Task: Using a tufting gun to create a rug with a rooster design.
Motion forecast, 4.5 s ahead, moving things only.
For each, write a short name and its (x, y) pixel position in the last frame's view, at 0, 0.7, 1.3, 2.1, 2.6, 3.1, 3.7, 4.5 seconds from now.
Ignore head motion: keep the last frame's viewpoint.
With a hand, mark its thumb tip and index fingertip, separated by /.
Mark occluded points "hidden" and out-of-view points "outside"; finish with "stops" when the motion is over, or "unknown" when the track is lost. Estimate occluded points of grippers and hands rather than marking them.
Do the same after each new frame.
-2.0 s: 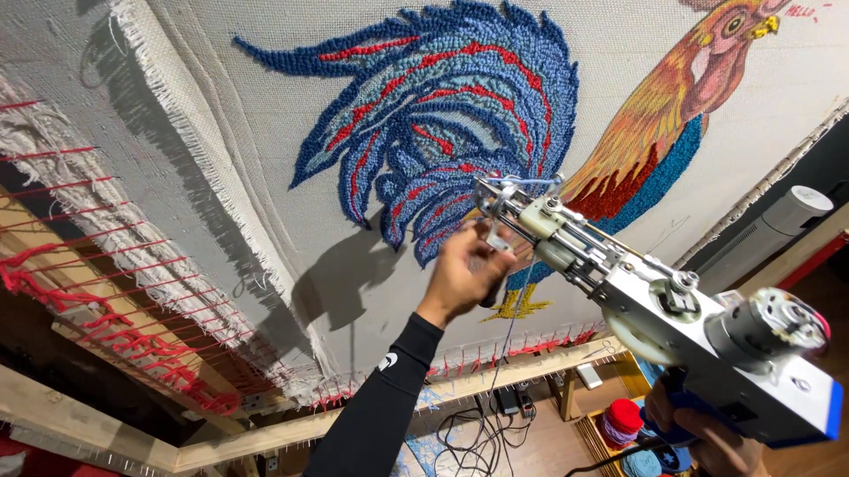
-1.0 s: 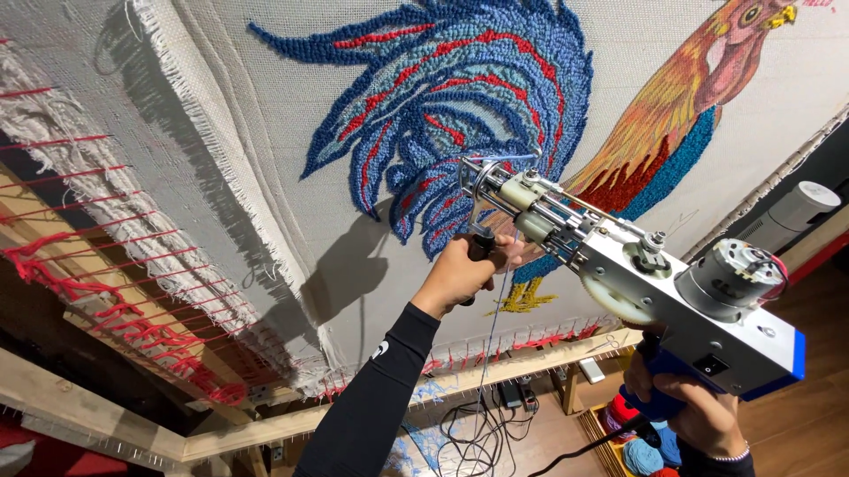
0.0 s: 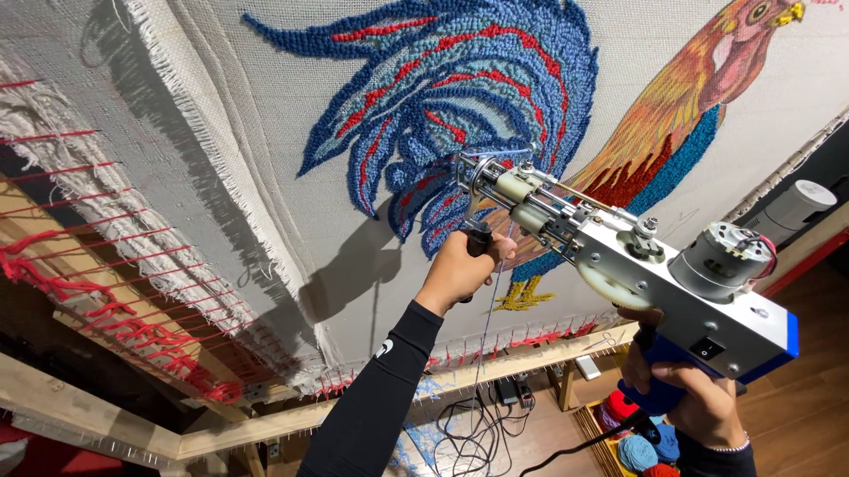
silver and blue tufting gun: (626, 262) (617, 249) (551, 228) (572, 220) (578, 226) (639, 267) (628, 254) (621, 244)
left hand: (508, 243)/(511, 251) (507, 236)/(509, 230) (481, 190)/(489, 203) (496, 186)/(492, 206) (497, 198)/(493, 205) (520, 234)/(521, 233) (513, 229)/(519, 225) (509, 232)/(505, 244)
right hand: (666, 368)/(638, 321) (652, 357)/(624, 306) (658, 312)/(639, 237) (668, 338)/(643, 243) (656, 332)/(646, 246) (758, 345)/(762, 315) (663, 348)/(663, 325) (662, 345)/(651, 299)

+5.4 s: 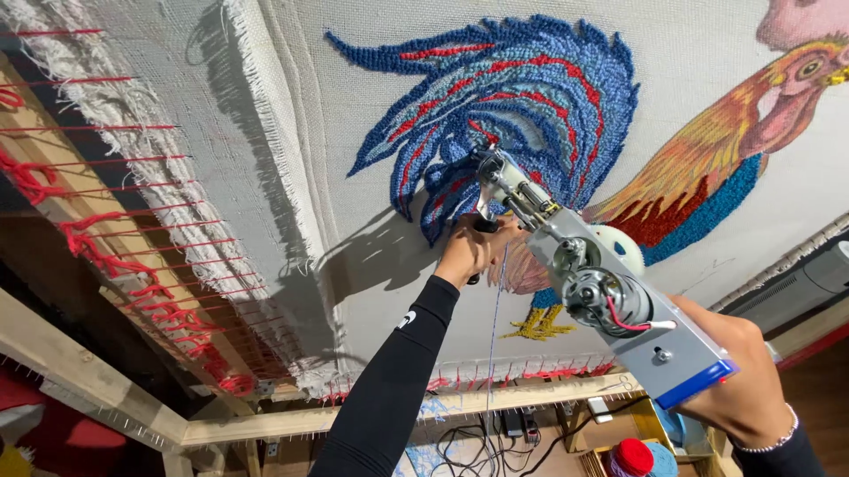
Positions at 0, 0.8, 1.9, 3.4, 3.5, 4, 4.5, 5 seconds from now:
silver and blue tufting gun: (578, 257) (583, 251) (654, 331) (676, 335) (677, 333) (672, 330) (675, 330) (671, 316)
left hand: (514, 236)/(513, 233) (490, 225)/(506, 223) (551, 270)/(545, 273) (574, 285)/(567, 272) (567, 280)/(565, 276) (557, 279)/(551, 273) (558, 287)/(555, 292) (561, 273)/(554, 283)
right hand: (652, 366)/(650, 305) (640, 357)/(640, 311) (669, 443)/(671, 408) (689, 456)/(681, 401) (693, 453)/(684, 408) (687, 445)/(677, 402) (693, 449)/(672, 394) (697, 440)/(671, 373)

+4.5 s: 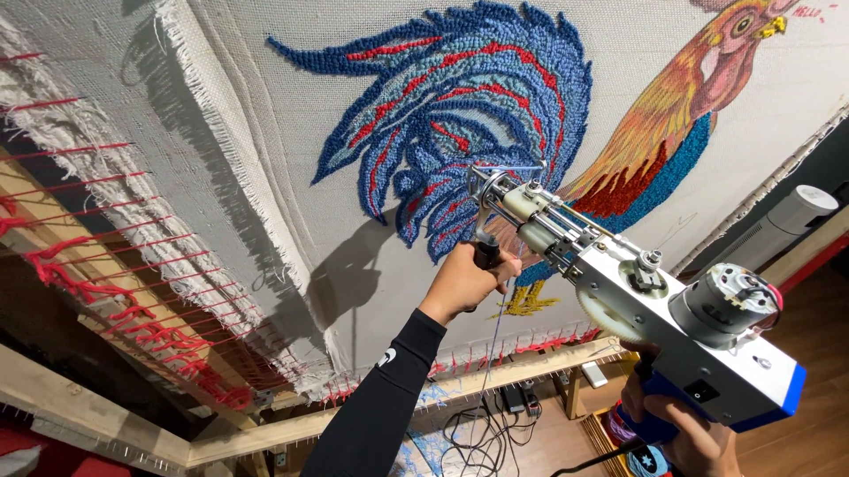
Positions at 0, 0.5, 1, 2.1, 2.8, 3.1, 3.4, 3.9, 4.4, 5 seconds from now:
silver and blue tufting gun: (629, 291) (623, 278) (615, 269) (558, 229) (556, 229) (554, 227) (550, 224) (545, 229) (614, 259) (641, 271)
left hand: (517, 265)/(515, 269) (516, 251)/(513, 262) (513, 246)/(510, 255) (489, 205)/(489, 205) (486, 206)/(488, 203) (481, 204)/(481, 205) (482, 203)/(476, 218) (476, 212)/(477, 214) (507, 227)/(517, 236) (523, 235)/(526, 239)
right hand: (656, 402)/(635, 352) (656, 393)/(629, 333) (648, 386)/(623, 329) (656, 320)/(642, 253) (651, 310)/(638, 253) (645, 324)/(638, 255) (638, 312)/(630, 254) (628, 321)/(621, 273) (683, 362)/(675, 334) (672, 365)/(676, 355)

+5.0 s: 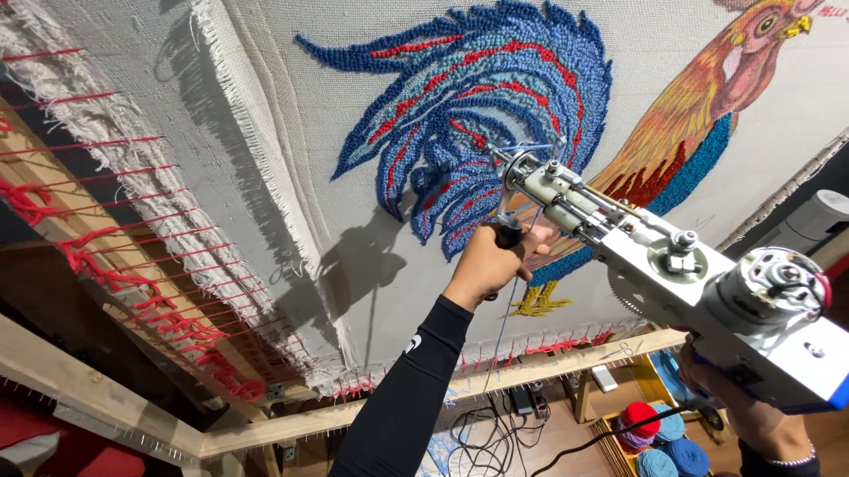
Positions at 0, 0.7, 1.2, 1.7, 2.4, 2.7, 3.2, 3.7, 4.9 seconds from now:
silver and blue tufting gun: (661, 270) (633, 259) (632, 258) (577, 232) (563, 222) (561, 222) (571, 232) (668, 277) (659, 266)
left hand: (543, 233)/(545, 237) (536, 241)/(527, 251) (538, 240)/(531, 248) (512, 209)/(510, 216) (500, 197)/(500, 207) (501, 199)/(497, 211) (499, 204)/(494, 217) (542, 238)/(551, 242) (527, 225)/(532, 212)
right hand: (690, 365)/(694, 355) (668, 363)/(665, 326) (670, 359)/(670, 337) (631, 345)/(634, 310) (649, 320)/(639, 260) (650, 319)/(639, 263) (641, 326)/(639, 270) (786, 367)/(785, 336) (688, 372)/(683, 341)

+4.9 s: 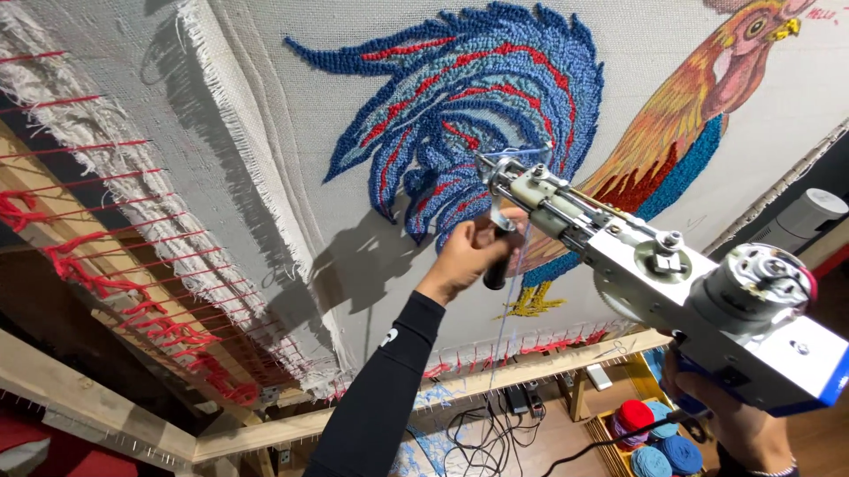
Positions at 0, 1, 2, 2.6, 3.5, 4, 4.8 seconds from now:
silver and blue tufting gun: (647, 272) (631, 253) (604, 232) (550, 216) (548, 213) (545, 210) (660, 245)
left hand: (512, 231)/(518, 217) (524, 237)/(520, 242) (519, 221)/(514, 226) (492, 191)/(483, 214) (489, 190)/(481, 204) (475, 182)/(487, 194) (523, 225)/(530, 231)
right hand: (678, 378)/(673, 347) (661, 362)/(651, 314) (642, 336)/(638, 300) (617, 310)/(615, 268) (621, 298)/(611, 250) (617, 298)/(611, 248) (704, 350)/(698, 324)

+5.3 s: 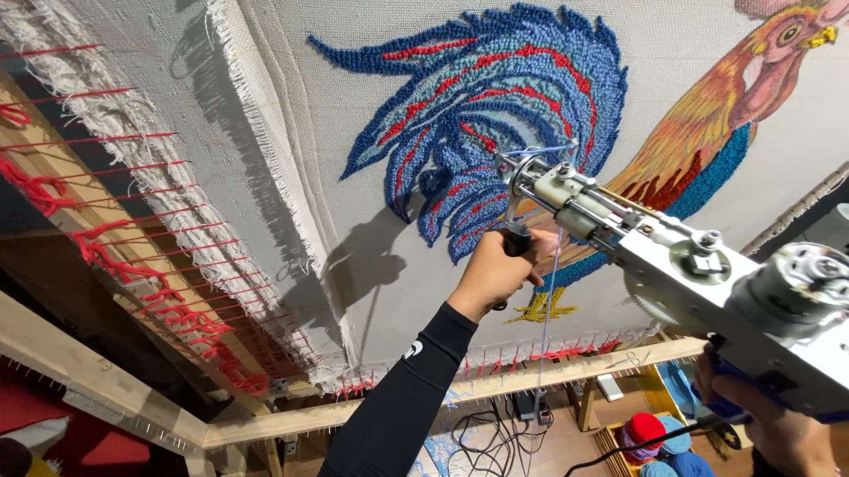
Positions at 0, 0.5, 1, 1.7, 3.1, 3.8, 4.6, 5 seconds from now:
silver and blue tufting gun: (682, 270) (659, 265) (656, 255) (616, 232) (581, 217) (580, 221) (707, 265) (674, 275)
left hand: (548, 248)/(555, 242) (542, 244)/(541, 255) (537, 244)/(533, 253) (534, 216)/(530, 231) (517, 198)/(510, 194) (512, 200)/(508, 195) (561, 250)/(562, 257) (555, 251)/(559, 258)
right hand: (712, 382)/(717, 369) (696, 374)/(691, 330) (693, 366)/(681, 316) (676, 352)/(689, 316) (643, 325)/(646, 300) (630, 330)/(639, 312) (738, 390)/(708, 331) (708, 392)/(698, 335)

